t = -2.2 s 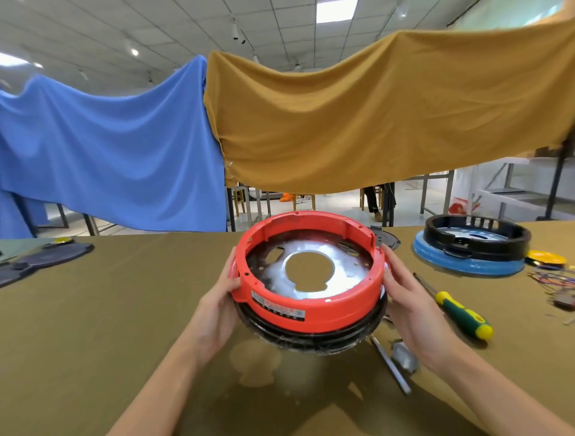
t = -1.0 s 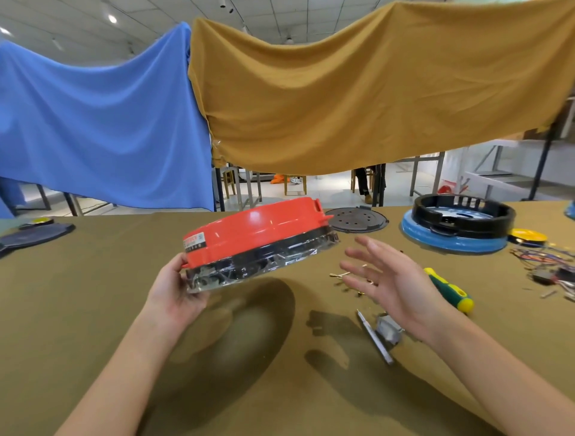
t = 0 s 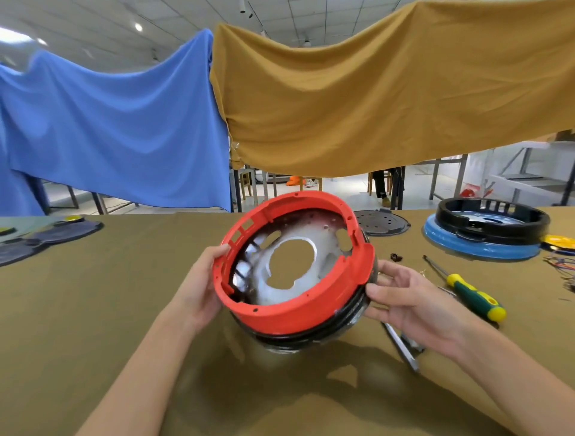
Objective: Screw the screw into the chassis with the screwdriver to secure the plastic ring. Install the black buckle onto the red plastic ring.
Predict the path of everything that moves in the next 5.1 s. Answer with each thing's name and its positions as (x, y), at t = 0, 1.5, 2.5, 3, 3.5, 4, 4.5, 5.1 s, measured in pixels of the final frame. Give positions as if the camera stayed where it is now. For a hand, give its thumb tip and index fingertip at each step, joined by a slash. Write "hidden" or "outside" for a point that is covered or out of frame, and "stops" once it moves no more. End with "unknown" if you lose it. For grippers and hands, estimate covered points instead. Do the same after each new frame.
red plastic ring on metal chassis: (295, 270) (307, 330) (314, 360) (316, 351) (314, 364) stops
black buckle with metal pins: hidden (405, 290) (396, 256) (324, 243) (309, 258) (301, 259) (300, 270) (307, 265)
left hand: (231, 247)/(255, 250) (249, 284)/(248, 294) (272, 292)/(283, 287) (299, 280)/(310, 281) (303, 264)/(308, 248) (294, 254)/(302, 245) (298, 259)/(295, 255) (295, 261)/(303, 257)
right hand: (364, 296)/(349, 270) (414, 275)/(406, 266) (398, 247)/(387, 251) (329, 251)/(319, 234) (315, 252)/(302, 257) (307, 266)/(299, 260) (301, 272)/(299, 262) (317, 264)/(306, 258)

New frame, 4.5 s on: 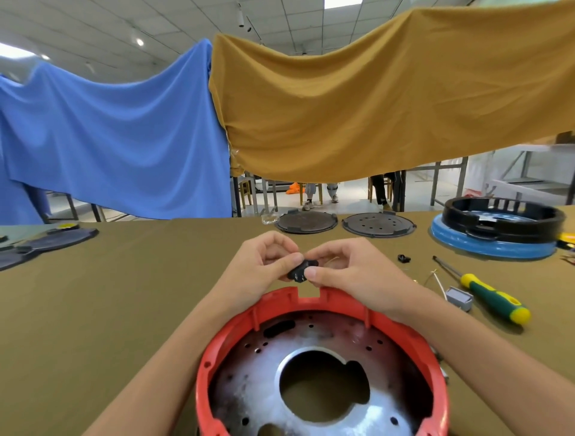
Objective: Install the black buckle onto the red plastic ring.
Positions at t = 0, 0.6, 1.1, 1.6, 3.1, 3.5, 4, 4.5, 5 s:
black buckle with metal pins: (303, 270) (310, 264) (310, 279) (307, 284) (310, 290) (310, 291) (309, 291) (310, 294) (309, 299)
left hand: (300, 257)/(297, 254) (297, 261)/(306, 256) (297, 273)/(303, 272) (298, 274)/(304, 273) (300, 285)/(307, 283) (305, 280)/(303, 287) (300, 280)/(302, 281) (294, 289)/(303, 289) (296, 293)/(304, 296)
right hand: (305, 272)/(302, 261) (321, 263)/(309, 256) (321, 280)/(308, 270) (317, 286)/(304, 274) (315, 289)/(300, 279) (317, 290)/(303, 283) (317, 289)/(304, 282) (318, 292)/(303, 287) (315, 294)/(305, 298)

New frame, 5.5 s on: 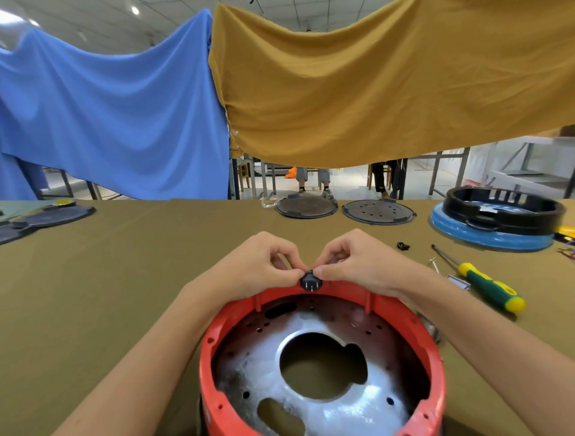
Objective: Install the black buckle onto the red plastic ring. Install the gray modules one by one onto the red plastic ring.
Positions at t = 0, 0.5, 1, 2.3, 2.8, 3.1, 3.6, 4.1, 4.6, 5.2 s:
red plastic ring on metal chassis: (322, 361) (322, 361) (322, 361) (322, 361) (322, 361) (322, 361) (322, 361) (326, 344) (313, 321) (323, 309)
black buckle with metal pins: (311, 281) (310, 283) (310, 282) (304, 262) (304, 262) (304, 262) (304, 262) (302, 258) (289, 249) (299, 242)
gray square module: hidden hidden hidden (431, 299) (431, 299) (431, 299) (431, 299) (412, 252) (393, 238) (375, 234)
left hand: (300, 273)/(304, 277) (302, 272)/(298, 278) (295, 277)/(300, 278) (277, 266)/(291, 255) (279, 266)/(294, 255) (280, 266)/(294, 256) (282, 265)/(295, 255) (278, 263)/(284, 251) (248, 272)/(256, 261) (338, 313)/(334, 309)
right hand: (313, 271)/(313, 276) (302, 275)/(313, 281) (299, 272)/(310, 279) (402, 275)/(406, 270) (419, 247)/(419, 254) (410, 237)/(412, 225) (399, 272)/(404, 275) (411, 240)/(401, 242) (400, 222)/(370, 239) (383, 233)/(363, 221)

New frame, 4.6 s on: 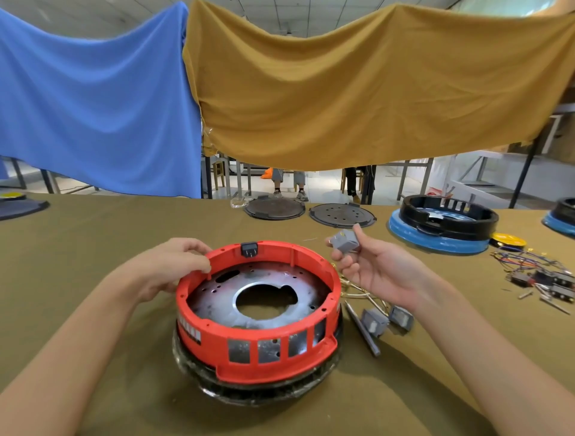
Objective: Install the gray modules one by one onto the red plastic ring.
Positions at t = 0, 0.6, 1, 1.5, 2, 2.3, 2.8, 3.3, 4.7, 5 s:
red plastic ring on metal chassis: (259, 316) (255, 304) (249, 286) (256, 290) (253, 289) (247, 289) (247, 291) (247, 290) (256, 289) (256, 289)
gray square module: (345, 240) (328, 236) (314, 258) (311, 275) (299, 288) (296, 291) (295, 291) (290, 294) stops
left hand: (207, 272)/(216, 261) (286, 309)/(283, 306) (286, 286)/(270, 288) (284, 281)/(262, 289) (280, 283)/(261, 292) (278, 284)/(260, 292) (283, 290)/(260, 294) (285, 291)/(254, 295) stops
right hand: (351, 226)/(324, 241) (334, 236)/(317, 224) (322, 253)/(304, 255) (310, 285)/(308, 260) (295, 308)/(299, 278) (288, 313)/(296, 283) (283, 307)/(292, 283) (302, 284)/(292, 257) (296, 277)/(287, 271) (297, 277)/(288, 272)

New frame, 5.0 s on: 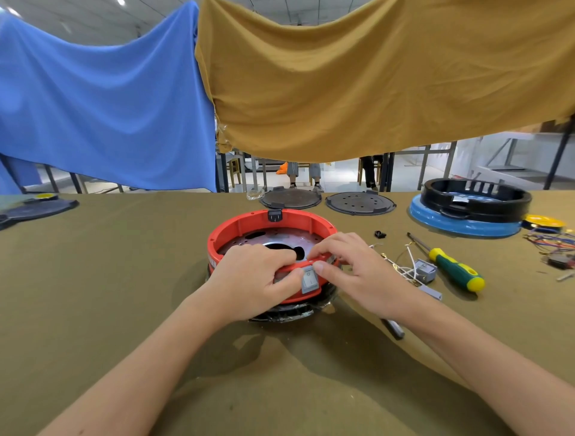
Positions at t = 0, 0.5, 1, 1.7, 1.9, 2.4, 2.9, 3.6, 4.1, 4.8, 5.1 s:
gray square module: (309, 280) (308, 280) (307, 280) (307, 279) (305, 278) (306, 277) (305, 277) (307, 277) (317, 269) stops
gray square module: (430, 293) (430, 293) (430, 293) (430, 293) (430, 293) (430, 293) (430, 293) (430, 293) (430, 293) (388, 260) (331, 253)
left hand: (302, 270)/(271, 280) (303, 272)/(273, 278) (300, 269)/(274, 278) (300, 271)/(273, 276) (299, 269)/(274, 277) (299, 287)/(268, 282) (296, 282)/(268, 280) (297, 276)/(266, 278) (301, 277)/(269, 280) (293, 271)/(292, 273) (300, 269)/(303, 264)
right hand: (315, 260)/(305, 255) (317, 264)/(304, 254) (316, 262)/(304, 257) (314, 263)/(304, 258) (314, 264)/(304, 258) (316, 279)/(304, 259) (314, 276)/(304, 257) (314, 269)/(306, 256) (372, 236)/(370, 239) (379, 257)/(379, 250) (337, 256)/(322, 242)

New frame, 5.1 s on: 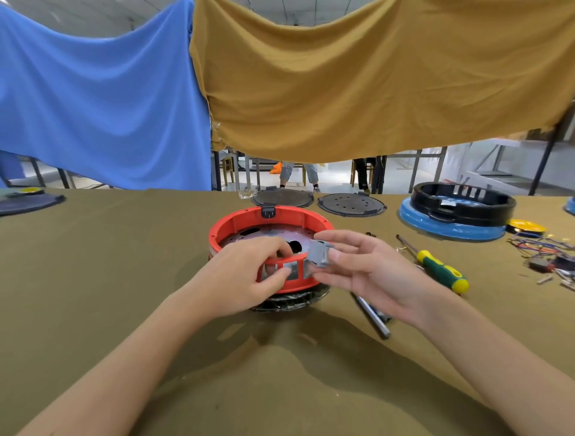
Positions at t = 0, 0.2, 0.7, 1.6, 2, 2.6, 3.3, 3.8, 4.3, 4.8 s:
gray square module: (319, 253) (310, 257) (309, 259) (307, 255) (304, 252) (310, 247) (306, 250) (308, 257) (298, 276) (294, 281)
left hand: (289, 268)/(293, 263) (294, 266)/(298, 252) (307, 270)/(311, 242) (305, 269)/(307, 240) (303, 261)/(311, 232) (309, 250)/(312, 239) (304, 255)/(313, 239) (302, 259)/(312, 247) (283, 266)/(288, 265) (286, 270)/(287, 268)
right hand: (326, 256)/(312, 242) (317, 261)/(303, 244) (317, 260)/(300, 243) (313, 265)/(322, 255) (320, 255)/(313, 244) (327, 243)/(313, 234) (323, 252)/(310, 232) (322, 253)/(309, 238) (314, 270)/(298, 260) (310, 276)/(297, 267)

